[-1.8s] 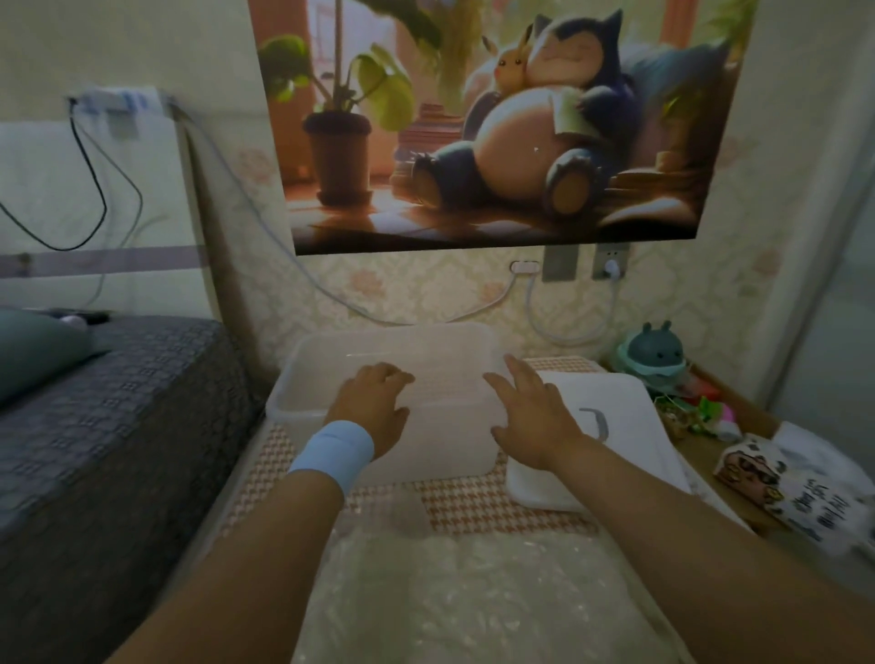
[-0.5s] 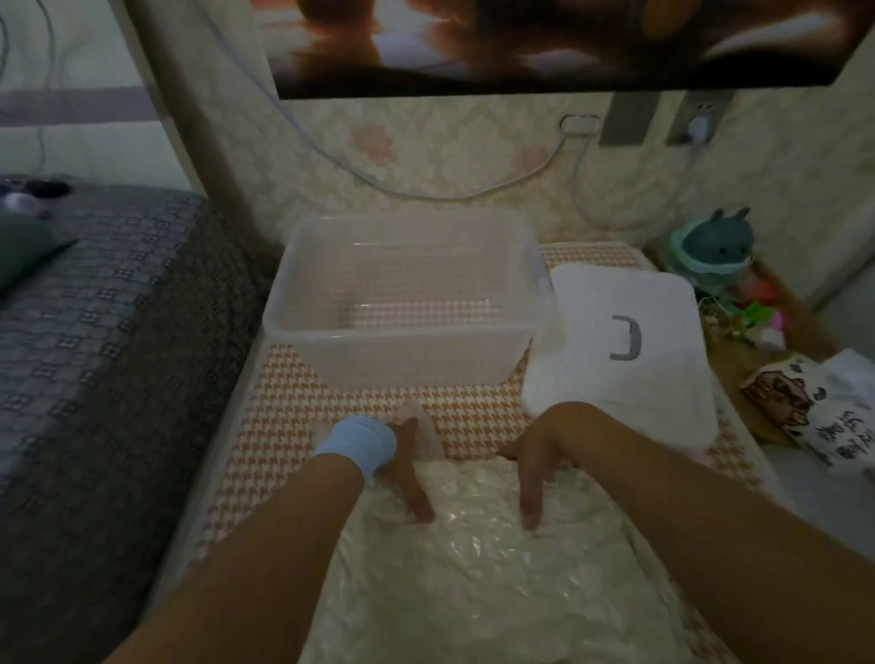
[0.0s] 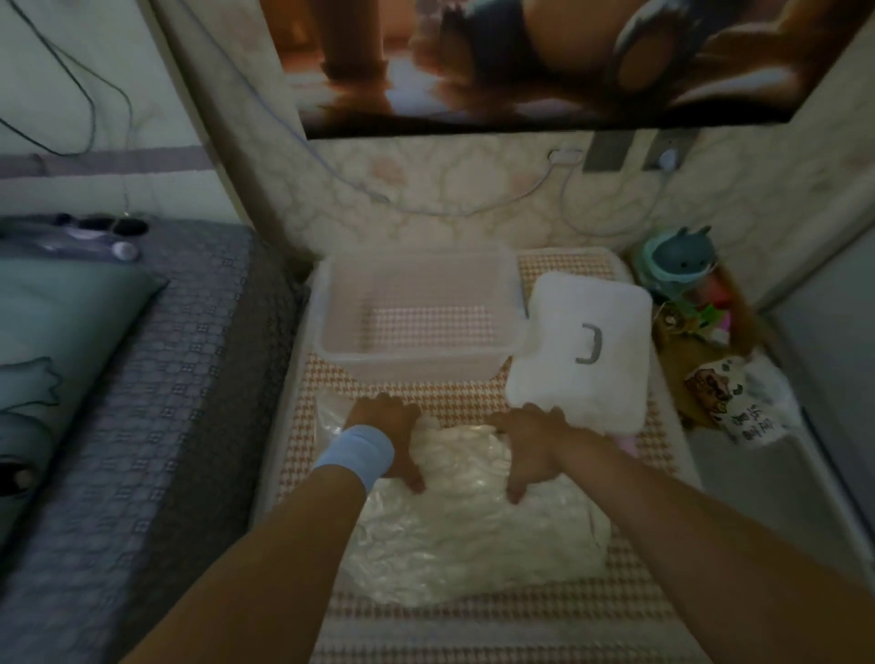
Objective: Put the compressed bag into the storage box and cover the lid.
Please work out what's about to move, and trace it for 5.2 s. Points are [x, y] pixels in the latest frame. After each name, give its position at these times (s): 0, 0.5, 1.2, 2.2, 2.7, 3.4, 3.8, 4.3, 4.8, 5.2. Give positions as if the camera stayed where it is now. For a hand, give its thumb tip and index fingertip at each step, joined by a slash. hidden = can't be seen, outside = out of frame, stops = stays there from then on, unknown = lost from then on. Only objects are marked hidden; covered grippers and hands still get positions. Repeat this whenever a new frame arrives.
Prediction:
cream vacuum-compressed bag: [468, 509] [437, 236] [396, 298] [395, 262] [406, 267] [421, 284] [413, 277] [418, 287] [400, 269] [392, 266]
left hand: [425, 488]/[415, 413] [372, 222]/[366, 115] [362, 297]/[369, 256] [324, 246]/[308, 227] [385, 316]/[393, 259] [405, 308]/[414, 266] [440, 317]/[447, 279] [452, 309]/[452, 299] [349, 269]/[358, 256] [336, 313]/[314, 332]
right hand: [505, 501]/[486, 415] [487, 254]/[476, 136] [441, 293]/[443, 251] [438, 326]/[454, 247] [437, 302]/[446, 250] [441, 308]/[445, 269] [458, 286]/[457, 249] [476, 314]/[476, 276] [391, 290]/[394, 279] [359, 341]/[366, 290]

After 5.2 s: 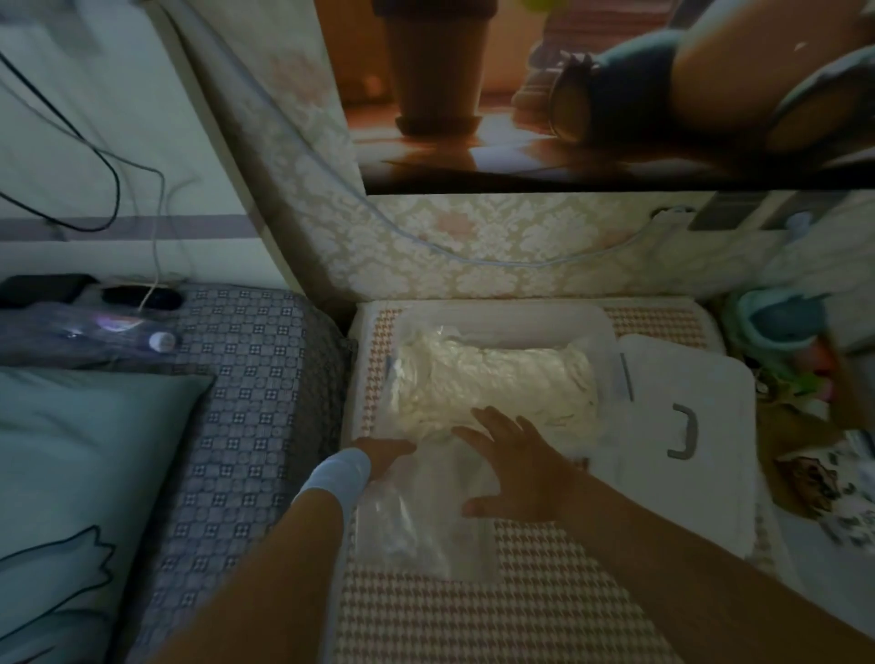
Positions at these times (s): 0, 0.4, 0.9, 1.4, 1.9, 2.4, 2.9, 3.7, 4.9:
cream vacuum-compressed bag: [489, 390] [497, 393] [499, 370] [495, 379] [498, 377] [502, 382] [506, 379] stops
white box lid with gray handle: [677, 434] [677, 434] [677, 434] [677, 434] [677, 434] [677, 434] [677, 434] [680, 442] [779, 328]
left hand: [422, 443]/[389, 450] [438, 373]/[444, 376] [459, 414]/[455, 359] [455, 415]/[462, 387] [462, 412]/[467, 390] [471, 426]/[480, 369] [506, 398]/[486, 361] [739, 440]/[734, 416] outside
right hand: [461, 505]/[458, 420] [544, 462]/[544, 503] [479, 421]/[467, 385] [477, 435]/[462, 409] [498, 425]/[488, 414] [518, 434]/[520, 367] [529, 430]/[521, 368] [762, 469]/[756, 444] outside

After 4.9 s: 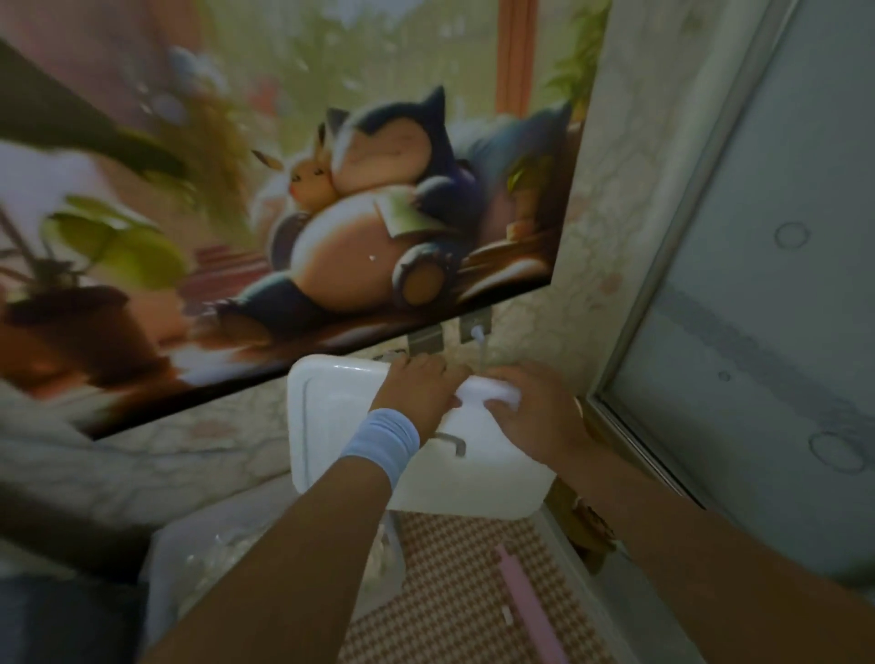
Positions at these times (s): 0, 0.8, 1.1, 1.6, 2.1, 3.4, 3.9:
white box lid with gray handle: [424, 445] [275, 579] [277, 562] [283, 564] [279, 563] [296, 555] [286, 560]
left hand: [458, 390]/[464, 365] [274, 536]/[267, 486] [303, 582]/[293, 525] [331, 584]/[320, 515] [328, 585]/[316, 509] [146, 627]/[154, 596] outside/[268, 569]
right hand: [485, 396]/[489, 373] [352, 481]/[376, 453] [335, 518]/[361, 459] [370, 537]/[366, 492] [371, 530]/[381, 478] outside/[217, 575] [330, 655]/[311, 551]

